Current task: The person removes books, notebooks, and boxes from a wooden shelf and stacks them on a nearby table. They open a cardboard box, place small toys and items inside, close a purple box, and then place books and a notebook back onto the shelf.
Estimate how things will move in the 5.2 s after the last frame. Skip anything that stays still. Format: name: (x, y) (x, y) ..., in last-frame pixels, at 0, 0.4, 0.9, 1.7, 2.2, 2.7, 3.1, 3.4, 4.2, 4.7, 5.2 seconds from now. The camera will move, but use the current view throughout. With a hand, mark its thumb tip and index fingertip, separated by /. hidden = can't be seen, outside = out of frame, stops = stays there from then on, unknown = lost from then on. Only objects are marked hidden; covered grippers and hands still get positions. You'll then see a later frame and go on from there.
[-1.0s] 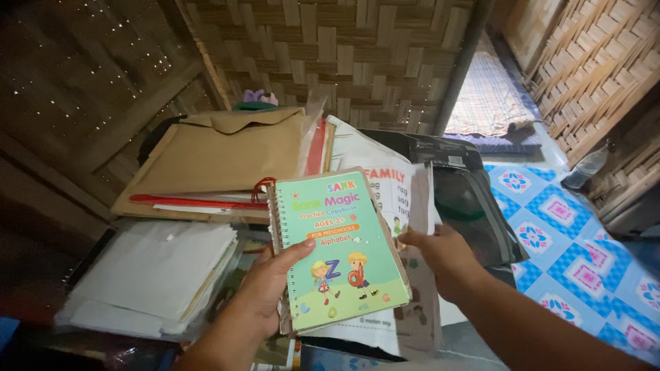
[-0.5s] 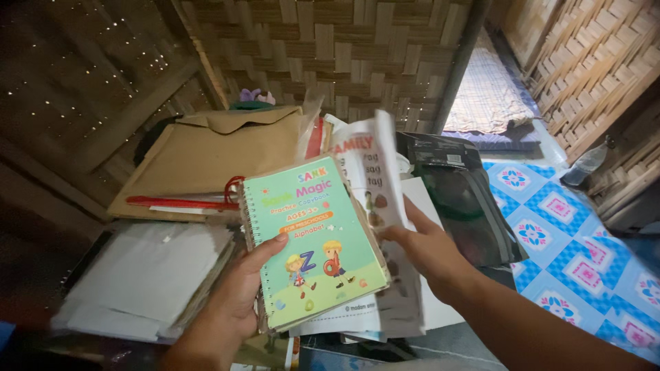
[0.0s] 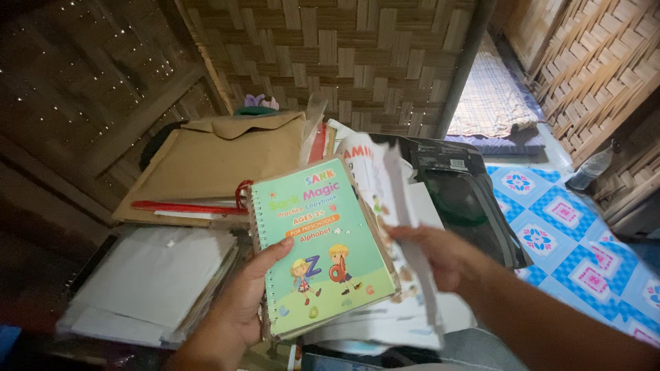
stack of green spiral copybooks: (322, 245) (324, 244) (364, 236) (389, 243) (381, 251) (377, 264) (403, 263) (412, 235) (399, 259) (408, 251) (281, 170)
white FAMILY word worksheets: (397, 235) (515, 135) (434, 192) (400, 163) (403, 161) (403, 161) (403, 161) (403, 161) (403, 161) (403, 161) hidden
plain grey-white cardboard sheet: (428, 222) (428, 222) (428, 222) (428, 222) (428, 222) (428, 299) (464, 259) (467, 198) (448, 195) (447, 191) (324, 125)
left hand: (287, 241)/(315, 243) (294, 241)/(317, 241) (337, 234)/(344, 226) (370, 249)/(342, 249) (363, 259)/(332, 256) (360, 260)/(340, 260) (377, 256)/(368, 253) (369, 228)/(342, 210) (374, 272)/(345, 231) (372, 274)/(343, 222) (232, 182)/(240, 164)
right hand: (389, 229)/(378, 242) (510, 144)/(520, 137) (440, 239)/(451, 191) (433, 178)/(414, 157) (415, 232)/(433, 255) (404, 266)/(402, 271) (432, 282)/(420, 271) (453, 256)/(443, 233) (423, 266)/(421, 231) (420, 268)/(419, 239) (381, 131)/(348, 152)

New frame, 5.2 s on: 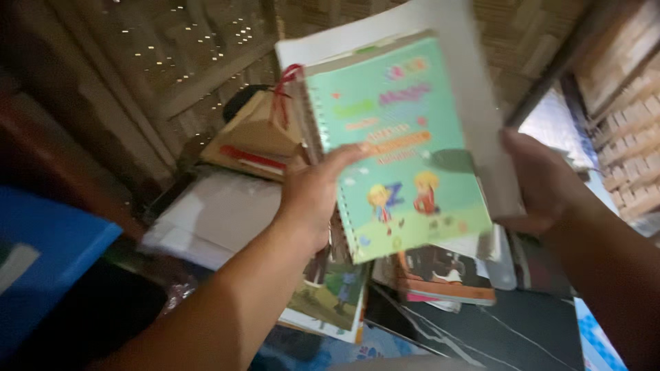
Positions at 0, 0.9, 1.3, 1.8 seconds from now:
stack of green spiral copybooks: (394, 149) outside outside outside
plain grey-white cardboard sheet: (459, 113) outside outside outside
left hand: (365, 147)/(363, 134) outside outside outside
right hand: (505, 132)/(450, 148) outside outside outside/(0, 240)

